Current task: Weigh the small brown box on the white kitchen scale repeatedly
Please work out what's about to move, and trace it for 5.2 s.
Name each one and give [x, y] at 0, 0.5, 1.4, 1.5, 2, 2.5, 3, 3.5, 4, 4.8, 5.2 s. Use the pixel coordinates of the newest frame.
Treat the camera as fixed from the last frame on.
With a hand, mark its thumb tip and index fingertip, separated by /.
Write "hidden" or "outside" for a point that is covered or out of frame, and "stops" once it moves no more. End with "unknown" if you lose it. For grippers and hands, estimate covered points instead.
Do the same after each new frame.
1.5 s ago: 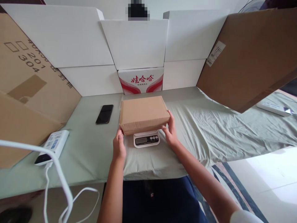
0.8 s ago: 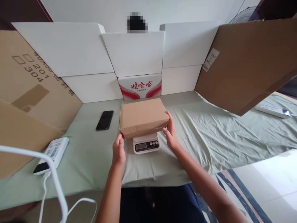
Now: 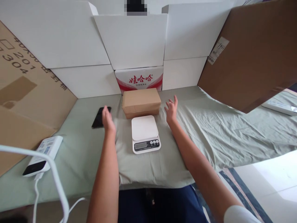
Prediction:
small brown cardboard box: [142, 103] [142, 103] [142, 103] [142, 103] [141, 100] [140, 106] [143, 117] [144, 118] [144, 118] [141, 101] [142, 103]
left hand: [107, 110]/[108, 106] [116, 110]/[119, 106] [121, 110]/[125, 108] [121, 110]/[125, 107] [120, 111]/[124, 107] [115, 127]/[117, 117] [117, 140]/[120, 128] [117, 139]/[119, 128] [113, 140]/[117, 127] [120, 110]/[124, 108] [121, 111]/[125, 111]
right hand: [169, 103]/[174, 96] [164, 105]/[166, 98] [155, 110]/[159, 98] [155, 109]/[158, 98] [154, 110]/[159, 98] [158, 122]/[165, 105] [163, 131]/[169, 114] [163, 130]/[168, 115] [167, 128]/[172, 113] [156, 107]/[161, 95] [156, 107]/[159, 97]

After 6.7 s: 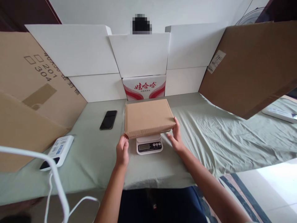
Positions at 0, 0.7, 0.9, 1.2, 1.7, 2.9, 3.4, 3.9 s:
small brown cardboard box: [149, 118] [147, 121] [147, 121] [147, 121] [148, 112] [146, 108] [145, 107] [146, 119]
left hand: [127, 140]/[130, 132] [125, 138]/[126, 131] [124, 139]/[126, 131] [123, 140]/[122, 130] [124, 133]/[125, 123] [129, 116]/[128, 111] [132, 117]/[132, 113] [129, 144]/[125, 131]
right hand: [167, 133]/[174, 117] [166, 134]/[170, 118] [166, 134]/[170, 118] [167, 133]/[173, 117] [169, 125]/[173, 109] [161, 113]/[164, 103] [158, 114]/[163, 103] [165, 138]/[171, 120]

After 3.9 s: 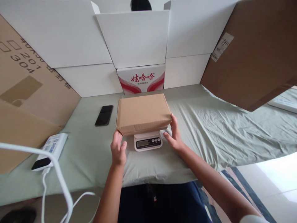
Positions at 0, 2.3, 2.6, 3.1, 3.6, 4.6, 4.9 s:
small brown cardboard box: [143, 114] [143, 101] [143, 97] [145, 114] stops
left hand: [126, 141]/[121, 128] [121, 109]/[127, 106] [124, 110]/[127, 106] [123, 143]/[126, 128] [121, 142]/[120, 126] [120, 140]/[124, 127] [115, 142]/[117, 126]
right hand: [164, 134]/[171, 115] [158, 107]/[161, 95] [158, 106]/[164, 93] [167, 130]/[173, 111] [166, 130]/[172, 111] [169, 129]/[171, 112] [171, 128]/[174, 110]

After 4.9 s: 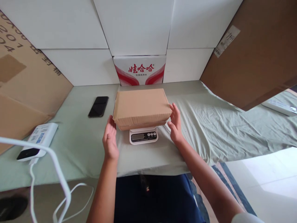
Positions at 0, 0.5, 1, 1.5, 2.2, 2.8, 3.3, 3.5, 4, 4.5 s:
small brown cardboard box: [142, 108] [139, 87] [140, 93] [140, 94] [141, 108] [141, 109] [141, 108] [141, 108] [141, 108] [140, 92]
left hand: [109, 133]/[112, 117] [116, 98]/[121, 95] [120, 101]/[123, 99] [116, 101]/[121, 98] [113, 133]/[116, 121] [113, 131]/[116, 119] [111, 132]/[112, 118] [114, 132]/[114, 119] [116, 131]/[116, 118] unknown
right hand: [168, 122]/[173, 104] [159, 98]/[163, 84] [156, 99]/[159, 89] [158, 99]/[161, 89] [163, 124]/[168, 106] [163, 122]/[167, 104] [166, 120]/[172, 103] [164, 121]/[170, 104] [164, 121]/[168, 104] [155, 98]/[159, 87]

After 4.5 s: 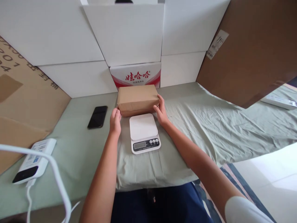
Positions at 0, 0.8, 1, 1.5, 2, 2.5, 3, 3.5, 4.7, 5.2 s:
small brown cardboard box: [138, 100] [138, 101] [138, 102] [138, 101] [137, 99] [143, 119] [140, 118] [141, 118] [139, 101] [139, 101]
right hand: [154, 105]/[157, 94] [154, 107]/[157, 95] [154, 106]/[157, 95] [154, 106]/[157, 95] [154, 108]/[159, 94] [164, 133]/[170, 115] [163, 131]/[168, 113] [167, 129]/[173, 111] [155, 105]/[157, 95] [154, 106]/[157, 95]

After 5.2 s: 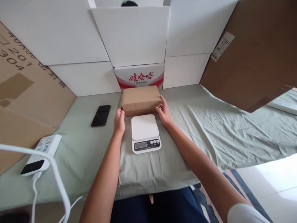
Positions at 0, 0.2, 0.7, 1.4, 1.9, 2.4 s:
small brown cardboard box: [141, 101] [141, 101] [140, 99] [142, 114] stops
right hand: [156, 106]/[160, 95] [156, 106]/[160, 95] [159, 114]/[166, 96] [163, 129]/[169, 110] stops

